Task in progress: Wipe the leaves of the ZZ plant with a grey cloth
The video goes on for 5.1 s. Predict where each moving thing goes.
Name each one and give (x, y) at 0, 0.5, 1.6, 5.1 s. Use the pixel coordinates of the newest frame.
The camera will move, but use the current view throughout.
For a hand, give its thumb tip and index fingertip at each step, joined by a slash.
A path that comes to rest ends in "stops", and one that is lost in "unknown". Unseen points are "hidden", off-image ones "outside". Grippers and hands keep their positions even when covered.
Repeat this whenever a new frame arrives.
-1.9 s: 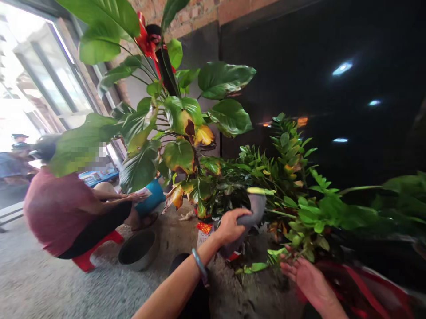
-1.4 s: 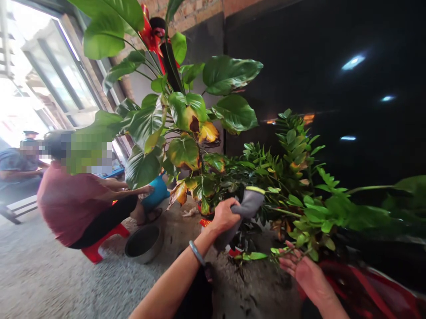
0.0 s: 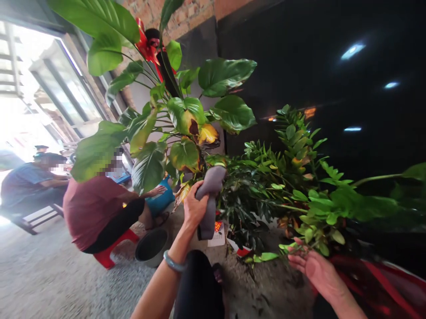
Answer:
grey cloth with yellow trim: (210, 195) (211, 208) (251, 202) (251, 233)
left hand: (205, 194)/(204, 181) (207, 204)/(207, 192) (248, 204)/(250, 190) (249, 224)/(252, 214)

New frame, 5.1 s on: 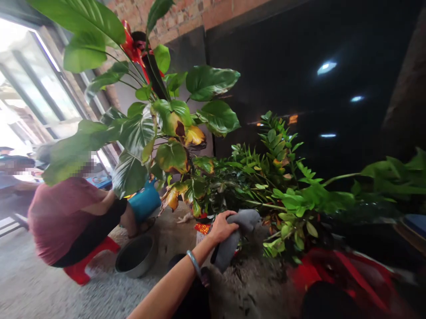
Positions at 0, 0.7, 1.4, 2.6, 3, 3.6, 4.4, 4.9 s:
grey cloth with yellow trim: (236, 232) (240, 227) (251, 238) hidden hidden (363, 232) (267, 266) (247, 243)
left hand: (235, 224)/(238, 214) (239, 227)/(238, 213) (252, 269)/(249, 255) (248, 231)/(261, 225) (251, 240)/(264, 233) (251, 240)/(264, 239) (230, 240)/(241, 237) (221, 231)/(227, 223)

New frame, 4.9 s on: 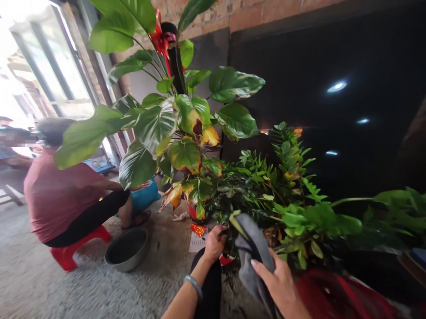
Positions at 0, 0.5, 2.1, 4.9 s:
grey cloth with yellow trim: (253, 257) (231, 234) (228, 253) (236, 211)
right hand: (256, 257)/(254, 250) (233, 239)/(233, 227) (235, 261)/(232, 245) (235, 224)/(239, 213)

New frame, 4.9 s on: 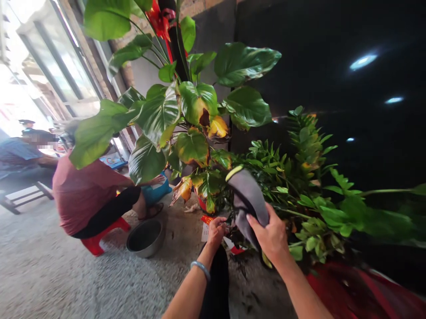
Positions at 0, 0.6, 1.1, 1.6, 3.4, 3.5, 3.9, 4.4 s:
grey cloth with yellow trim: (249, 204) (241, 195) (267, 199) (280, 209) (238, 239) (238, 244) (245, 241) (256, 244)
right hand: (248, 217)/(252, 206) (242, 215)/(244, 202) (259, 214)/(264, 207) (270, 220)/(276, 217) (243, 250)/(240, 235) (244, 258)/(239, 242) (245, 243)/(242, 234) (254, 240)/(255, 233)

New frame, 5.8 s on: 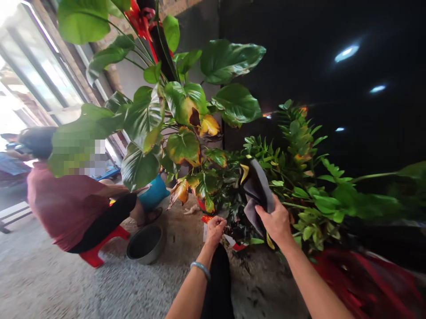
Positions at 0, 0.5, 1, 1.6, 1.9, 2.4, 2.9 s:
grey cloth with yellow trim: (257, 195) (263, 199) (228, 202) (259, 212) (262, 262) (252, 239) (251, 253)
right hand: (258, 209)/(261, 198) (260, 211)/(265, 201) (235, 215)/(234, 196) (259, 221)/(260, 209) (264, 265)/(260, 251) (255, 275)/(255, 243) (257, 306)/(245, 281)

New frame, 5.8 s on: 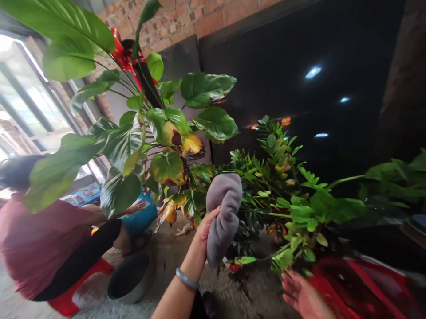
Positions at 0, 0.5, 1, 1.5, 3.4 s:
grey cloth with yellow trim: (224, 215) (235, 211) (230, 220) (236, 219) (231, 278)
left hand: (224, 213)/(225, 211) (238, 210)/(238, 204) (232, 216)/(234, 209) (235, 218)/(237, 212) (233, 262)/(236, 254)
right hand: (288, 272)/(287, 270) (290, 248)/(292, 247) (289, 243)/(289, 240) (291, 254)/(288, 249) (299, 266)/(296, 264)

